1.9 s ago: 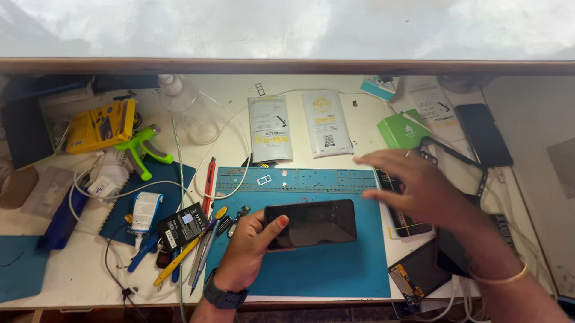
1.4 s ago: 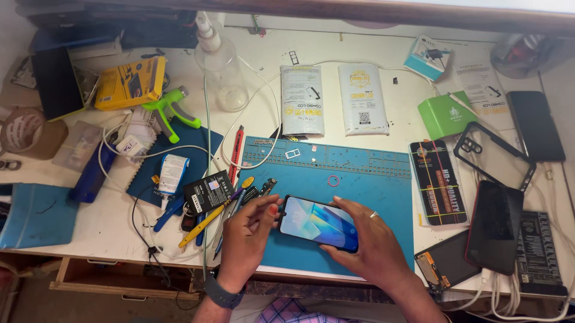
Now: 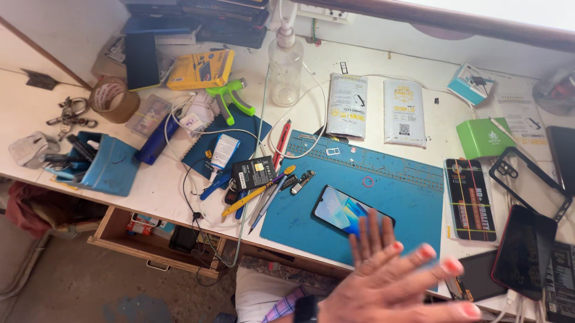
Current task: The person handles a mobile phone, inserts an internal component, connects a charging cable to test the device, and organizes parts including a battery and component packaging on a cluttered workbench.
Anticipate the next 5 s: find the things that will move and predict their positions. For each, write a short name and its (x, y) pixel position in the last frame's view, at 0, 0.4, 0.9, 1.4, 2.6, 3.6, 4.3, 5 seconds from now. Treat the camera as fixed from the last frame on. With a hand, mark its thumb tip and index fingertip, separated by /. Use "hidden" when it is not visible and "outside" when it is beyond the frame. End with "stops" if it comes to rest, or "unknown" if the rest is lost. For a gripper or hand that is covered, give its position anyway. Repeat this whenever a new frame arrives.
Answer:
left hand: (437, 293)/(442, 247) (346, 250)/(340, 204) (348, 291)/(351, 278) (341, 288)/(338, 281) (348, 289)/(354, 283) (361, 235)/(334, 178) (407, 300)/(397, 243) outside/(399, 262)
right hand: (417, 251)/(380, 211) (400, 280)/(380, 259) (394, 238)/(404, 217) (394, 222)/(410, 206) (409, 250)/(410, 241) (385, 257)/(427, 215) (387, 263)/(439, 212) (408, 264)/(435, 217)

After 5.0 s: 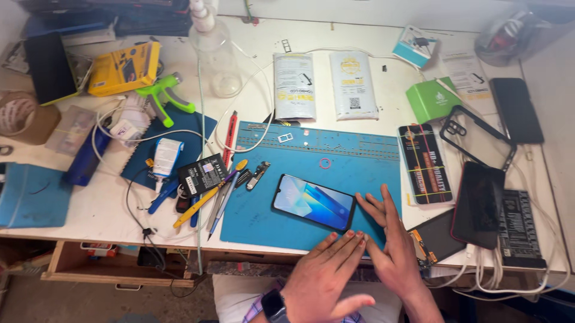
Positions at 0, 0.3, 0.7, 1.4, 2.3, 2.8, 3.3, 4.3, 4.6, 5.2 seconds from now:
black smartphone with blue wallpaper: (314, 203) (314, 203) (314, 203) (314, 203) (319, 180) (321, 186) stops
left hand: (370, 296)/(358, 236) (336, 253)/(315, 206) (363, 253)/(356, 209) (308, 230)/(272, 189) (287, 168)/(320, 169) (290, 171)/(321, 177) (292, 172)/(321, 181) (290, 172)/(321, 179) (299, 173)/(322, 178) (323, 195)/(323, 177)
right hand: (368, 236)/(386, 184) (368, 227)/(385, 182) (348, 237)/(381, 183) (345, 230)/(374, 185) (319, 205)/(328, 173) (336, 190)/(330, 179) (319, 218)/(327, 174) (336, 205)/(330, 173) (333, 199)/(330, 174) (331, 211)/(331, 175)

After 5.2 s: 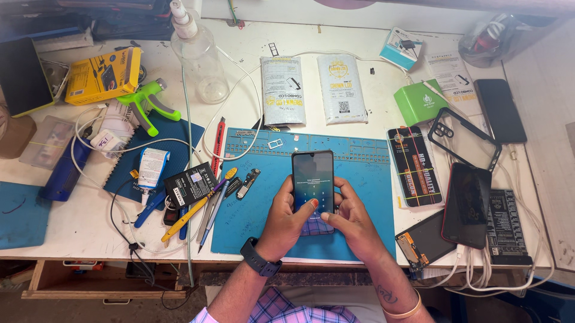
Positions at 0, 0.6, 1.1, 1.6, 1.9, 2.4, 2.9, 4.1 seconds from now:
left hand: (315, 201)/(315, 183) (312, 201)/(315, 181) (315, 196)/(315, 182) (309, 202)/(314, 180) (307, 202)/(314, 180) (304, 198)/(315, 179) (301, 195)/(314, 179) (289, 183)/(301, 170)

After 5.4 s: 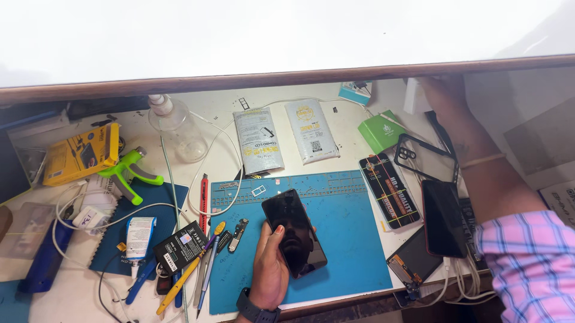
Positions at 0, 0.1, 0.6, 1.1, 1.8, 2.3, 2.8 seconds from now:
black smartphone with blue wallpaper: (294, 233) (295, 234) (312, 260) (308, 265) hidden hidden hidden
white padded pouch with yellow print: (415, 95) (420, 101) (344, 179) (324, 203) (316, 225) outside outside
left hand: (279, 227)/(292, 212) (281, 227)/(293, 212) (302, 241)/(306, 224) (302, 235)/(281, 205) (288, 270)/(281, 235) outside outside
right hand: (413, 72)/(418, 64) (449, 68)/(433, 64) (369, 160)/(332, 151) (342, 187)/(306, 186) (318, 222)/(291, 212) (314, 237)/(307, 213) (319, 242)/(313, 220)

